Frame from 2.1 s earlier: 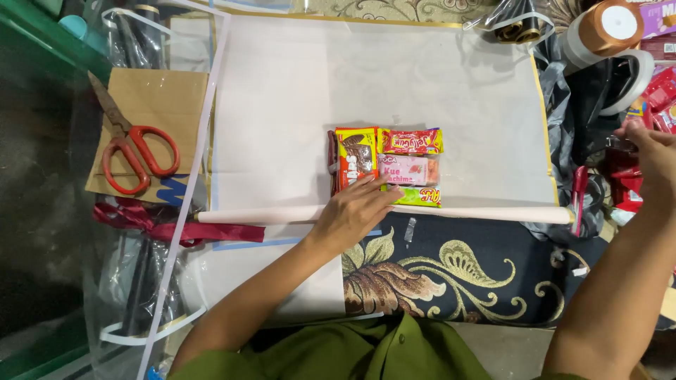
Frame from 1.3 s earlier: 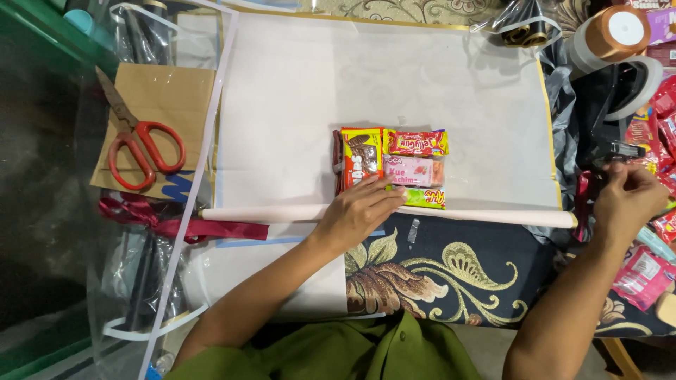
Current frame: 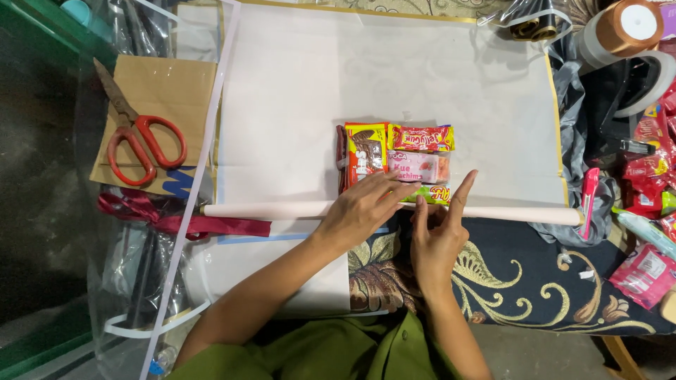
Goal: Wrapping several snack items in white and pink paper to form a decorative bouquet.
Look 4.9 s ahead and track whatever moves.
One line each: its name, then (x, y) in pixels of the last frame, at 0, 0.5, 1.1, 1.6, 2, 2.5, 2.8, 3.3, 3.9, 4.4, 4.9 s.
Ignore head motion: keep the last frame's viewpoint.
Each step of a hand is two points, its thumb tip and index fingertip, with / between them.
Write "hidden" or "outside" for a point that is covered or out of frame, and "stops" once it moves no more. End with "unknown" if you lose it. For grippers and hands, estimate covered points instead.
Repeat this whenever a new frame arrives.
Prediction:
bundle of snack packets: (394, 164) (394, 163) (394, 163) (394, 163) (395, 164) (396, 164) (396, 165) (394, 165) (395, 166) (394, 166) (418, 166)
left hand: (402, 202)/(419, 185) (399, 202)/(408, 191) (400, 202)/(408, 191) (401, 202)/(410, 191) (364, 212)/(362, 194) (340, 214)/(340, 205) (322, 212)/(329, 186) (392, 238)/(380, 217) (397, 237)/(377, 213) (396, 235)/(377, 212) (427, 252)/(391, 216)
right hand: (423, 199)/(476, 175) (417, 218)/(456, 184) (414, 215)/(448, 187) (410, 209)/(443, 183) (419, 216)/(428, 199) (420, 208)/(416, 194) (419, 211)/(416, 194) (413, 128)/(404, 124) (412, 123)/(411, 118) (403, 121)/(407, 124) (425, 118)/(423, 129)

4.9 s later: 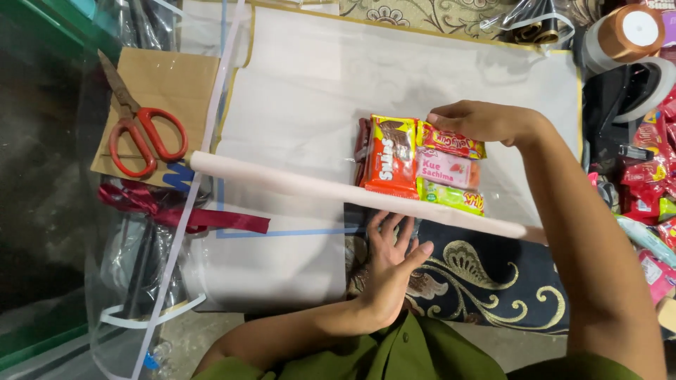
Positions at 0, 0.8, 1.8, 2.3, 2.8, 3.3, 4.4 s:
bundle of snack packets: (419, 164) (392, 94) (391, 87) (420, 77) (410, 100) (400, 104) (400, 104)
gold-edged pale pink wrapping paper: (399, 121) (435, 179) (429, 139) (426, 150) (416, 161) (417, 158) (395, 171)
left hand: (426, 249)/(391, 213) (378, 127)/(346, 88) (381, 100)/(355, 50) (401, 78)/(441, 10) (395, 76)/(426, 38) (381, 197)/(372, 143) (343, 255)/(357, 255)
right hand: (427, 117)/(425, 128) (475, 106)/(443, 96) (510, 121)/(514, 124) (497, 223)/(490, 204) (403, 257)/(398, 290) (452, 221)/(455, 193) (391, 269)/(383, 244)

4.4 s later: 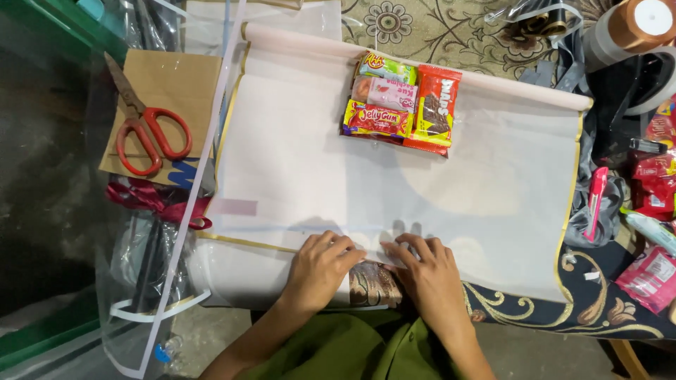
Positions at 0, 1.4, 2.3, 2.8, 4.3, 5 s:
gold-edged pale pink wrapping paper: (399, 169) (406, 156) (404, 150) stops
left hand: (348, 253)/(361, 253) (295, 238)/(258, 237) (355, 239)/(339, 235) (343, 217)/(327, 215) (342, 226)/(333, 226) (345, 229)/(341, 225)
right hand: (396, 267)/(388, 243) (416, 247)/(431, 247) (420, 245)/(426, 241) (423, 233)/(431, 226) (435, 233)/(437, 230) (422, 239)/(422, 234)

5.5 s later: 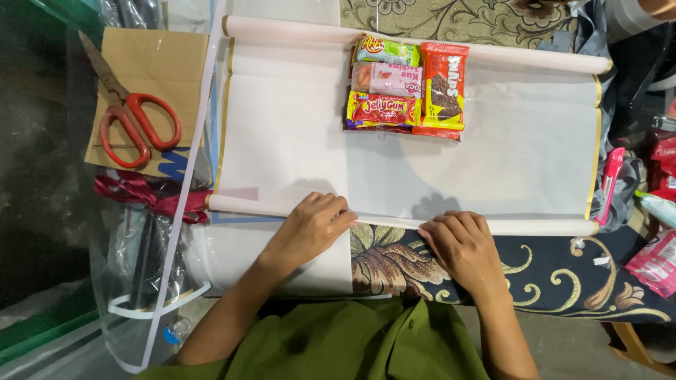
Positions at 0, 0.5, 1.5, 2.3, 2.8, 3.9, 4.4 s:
left hand: (354, 223)/(347, 223) (357, 208)/(349, 206) (364, 192)/(358, 191) (366, 204)/(354, 195) (363, 204)/(375, 196) stops
right hand: (421, 230)/(425, 228) (425, 213)/(427, 211) (424, 196)/(426, 192) (426, 210)/(426, 197) (425, 210)/(426, 208) (441, 211)/(445, 198) (415, 239)/(414, 230)

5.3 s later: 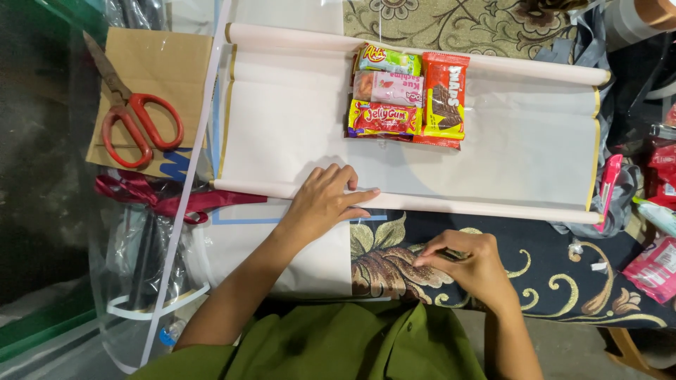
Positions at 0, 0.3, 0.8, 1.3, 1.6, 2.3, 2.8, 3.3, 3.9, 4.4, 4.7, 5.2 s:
bundle of snack packets: (407, 95) (407, 95) (407, 95) (407, 108) (408, 108) (405, 122) (406, 123) (405, 131) stops
left hand: (367, 215)/(374, 194) (365, 206)/(376, 190) (370, 211)/(376, 193) (366, 196)/(355, 194) (366, 194)/(361, 190) (367, 195)/(363, 191) (363, 192)/(361, 185) (368, 194)/(363, 185) (368, 203)/(361, 186) (367, 192)/(360, 186) (367, 189)/(363, 184) (366, 186)/(362, 185)
right hand: (415, 263)/(420, 258) (433, 297)/(443, 282) (427, 205)/(426, 203) (425, 203)/(433, 202) (423, 204)/(423, 202) (425, 201)/(432, 204) (416, 206)/(422, 194) (427, 196)/(429, 195) (424, 200)/(429, 195) (424, 197)/(432, 186) (434, 191)/(434, 188) (423, 195)/(436, 188)

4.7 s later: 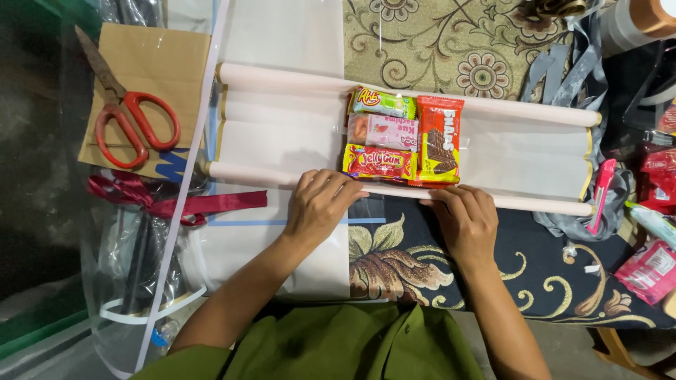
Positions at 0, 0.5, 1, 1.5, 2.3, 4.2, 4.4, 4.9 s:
left hand: (365, 192)/(360, 187) (363, 190)/(360, 188) (365, 191)/(359, 188) (365, 199)/(375, 184) (400, 189)/(401, 182) (405, 187)/(404, 185) (403, 188)/(403, 184) (400, 187)/(401, 176)
right hand: (431, 195)/(431, 192) (420, 199)/(434, 192) (413, 191)/(421, 192) (408, 191)/(417, 191) (414, 190)/(422, 185) unknown

